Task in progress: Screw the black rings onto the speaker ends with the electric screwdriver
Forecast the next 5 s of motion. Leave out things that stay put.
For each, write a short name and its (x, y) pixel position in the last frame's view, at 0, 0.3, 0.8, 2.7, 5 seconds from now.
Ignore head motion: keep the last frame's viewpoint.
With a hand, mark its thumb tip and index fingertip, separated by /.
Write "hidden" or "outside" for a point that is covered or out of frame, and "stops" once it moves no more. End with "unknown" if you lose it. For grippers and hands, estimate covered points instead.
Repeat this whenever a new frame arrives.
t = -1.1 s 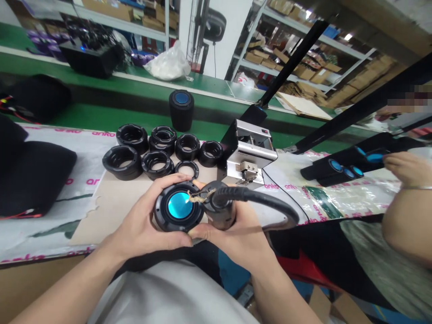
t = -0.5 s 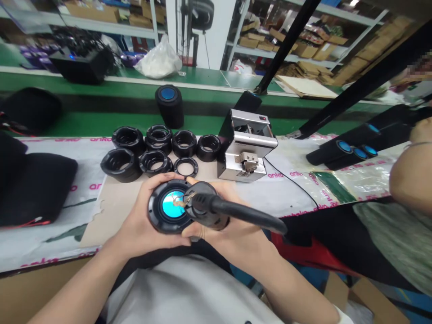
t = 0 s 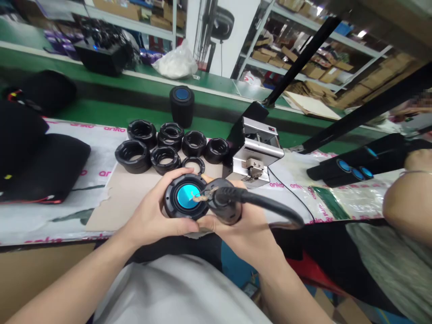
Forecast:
black electric screwdriver: (224, 201) (324, 184) (363, 136) (396, 107) outside
black cylindrical speaker with blue end: (188, 198) (185, 202) (226, 189) stops
black plastic ring: (188, 197) (185, 201) (226, 188) stops
left hand: (200, 232)/(192, 172) (196, 226)/(189, 175) (240, 206)/(225, 167) (237, 206)/(228, 171) (239, 204)/(224, 166)
right hand: (197, 221)/(204, 189) (307, 171)/(297, 160) (403, 107)/(331, 138) outside/(359, 94) unknown

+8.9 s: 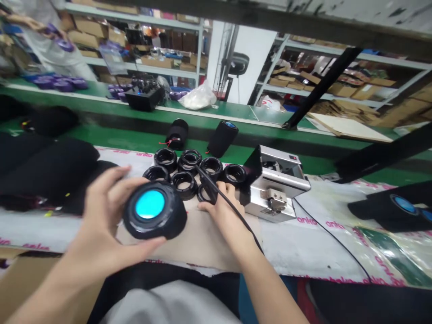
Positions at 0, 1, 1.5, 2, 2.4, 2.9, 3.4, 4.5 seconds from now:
black electric screwdriver: (211, 187) (231, 235) (245, 238) (247, 223) (242, 215) (237, 217) (249, 231) (304, 241)
black cylindrical speaker with blue end: (155, 212) (201, 245) (218, 246) (221, 246) (224, 240) (226, 241) (228, 241) (249, 239)
black plastic ring: (207, 193) (204, 234) (212, 233) stops
left hand: (166, 241)/(132, 175) (215, 254)/(196, 202) (221, 258)/(197, 200) (223, 265)/(207, 199) (222, 263)/(210, 200) (221, 264)/(210, 203) (223, 263)/(209, 203) (224, 262)/(213, 204)
right hand: (201, 204)/(214, 187) (219, 259)/(209, 211) (210, 265)/(228, 209) (223, 263)/(223, 202) (224, 260)/(222, 207) (225, 261)/(218, 202) (218, 267)/(227, 205) (272, 238)/(281, 206)

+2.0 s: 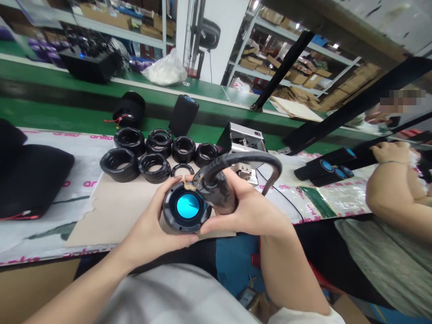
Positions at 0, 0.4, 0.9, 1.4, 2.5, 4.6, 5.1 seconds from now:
black electric screwdriver: (217, 191) (213, 185) (209, 188) (220, 198) (263, 197) hidden (308, 137)
black cylindrical speaker with blue end: (186, 208) (186, 206) (184, 206) (184, 206) (184, 206) (216, 200) (215, 200)
black plastic ring: (187, 206) (187, 204) (185, 204) (185, 204) (184, 206) (216, 199) (215, 200)
left hand: (198, 232)/(181, 177) (198, 231)/(184, 177) (197, 232)/(184, 180) (198, 230)/(183, 180) (199, 229)/(187, 181) (229, 218)/(217, 179) (226, 217)/(219, 178)
right hand: (197, 229)/(195, 175) (198, 227)/(194, 180) (199, 227)/(191, 177) (193, 233)/(200, 178) (238, 199)/(247, 172) unknown

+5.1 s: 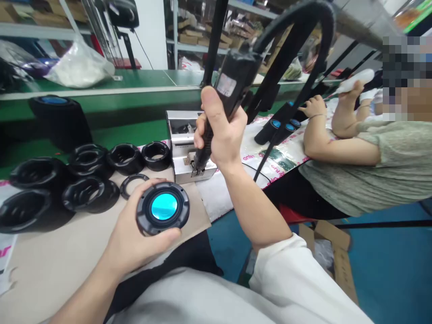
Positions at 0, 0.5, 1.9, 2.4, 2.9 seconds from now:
black electric screwdriver: (221, 106) (231, 98) hidden hidden hidden
left hand: (180, 221)/(163, 181) (181, 223)/(161, 181) (186, 224)/(166, 181) (186, 223)/(174, 196) (182, 222)/(161, 177)
right hand: (212, 79)/(206, 112) (220, 69)/(214, 110) unknown

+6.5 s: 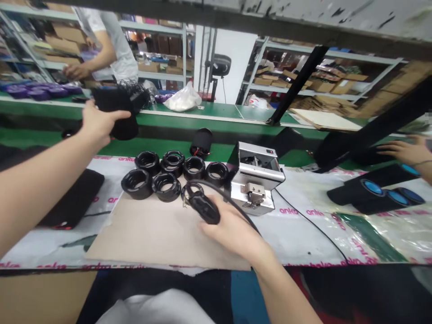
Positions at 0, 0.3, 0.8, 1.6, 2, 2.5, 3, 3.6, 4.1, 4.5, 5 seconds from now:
black electric screwdriver: (204, 207) (197, 203) (222, 225) (220, 220) (239, 229) (231, 222) (216, 224) (189, 215) (208, 200) (202, 203) (206, 212)
black cylindrical speaker with blue end: (116, 112) (82, 142) (167, 220) (170, 227) (177, 235) (167, 222) (167, 228) (156, 231) (153, 220) (142, 222) (135, 221)
black plastic ring: (192, 192) (191, 194) (217, 221) (216, 218) (213, 215) (213, 201) (199, 206) (171, 219) (177, 211) (173, 217) (173, 216)
left hand: (137, 108)/(105, 93) (118, 168)/(94, 135) (187, 236)/(168, 195) (169, 249)/(182, 195) (174, 253)/(173, 201) (189, 238)/(162, 187) (187, 243)/(163, 193) (189, 244)/(162, 189) (189, 244)/(165, 185) stops
right hand: (205, 223)/(200, 204) (205, 217)/(195, 201) (228, 237)/(219, 217) (222, 237)/(216, 213) (207, 235)/(217, 202) (201, 220)/(217, 196) (188, 219)/(204, 206) (179, 246)/(173, 192) (177, 239)/(187, 190) (175, 247)/(183, 190) (171, 241)/(186, 195)

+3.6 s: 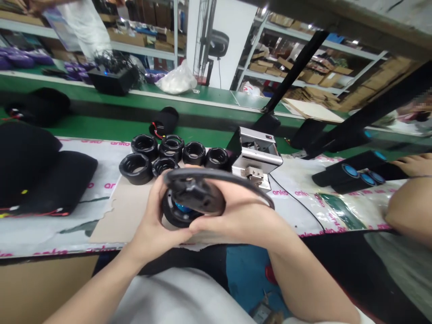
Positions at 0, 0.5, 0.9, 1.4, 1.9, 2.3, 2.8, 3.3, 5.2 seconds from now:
black electric screwdriver: (201, 195) (220, 181) (214, 184) (217, 192) (205, 196) (197, 204) (283, 191) (368, 145) (353, 138)
black cylindrical speaker with blue end: (181, 207) (186, 197) (184, 200) (184, 199) (180, 203) (177, 205) (184, 201) (226, 196) (225, 195)
black plastic ring: (184, 200) (187, 192) (183, 197) (182, 197) (179, 200) (178, 201) (184, 199) (230, 195) (229, 194)
left hand: (198, 223)/(169, 172) (200, 223)/(172, 167) (199, 224)/(173, 167) (200, 222)/(174, 166) (196, 245)/(172, 171) (199, 231)/(171, 168) (196, 216)/(178, 178) (232, 211)/(228, 176) (230, 212)/(227, 175)
right hand: (192, 223)/(184, 174) (192, 217)/(197, 172) (189, 225)/(193, 172) (185, 220)/(194, 177) (188, 221)/(190, 183) (192, 223)/(193, 192) (255, 176)/(261, 170) (380, 117)/(323, 145) (396, 103)/(323, 130)

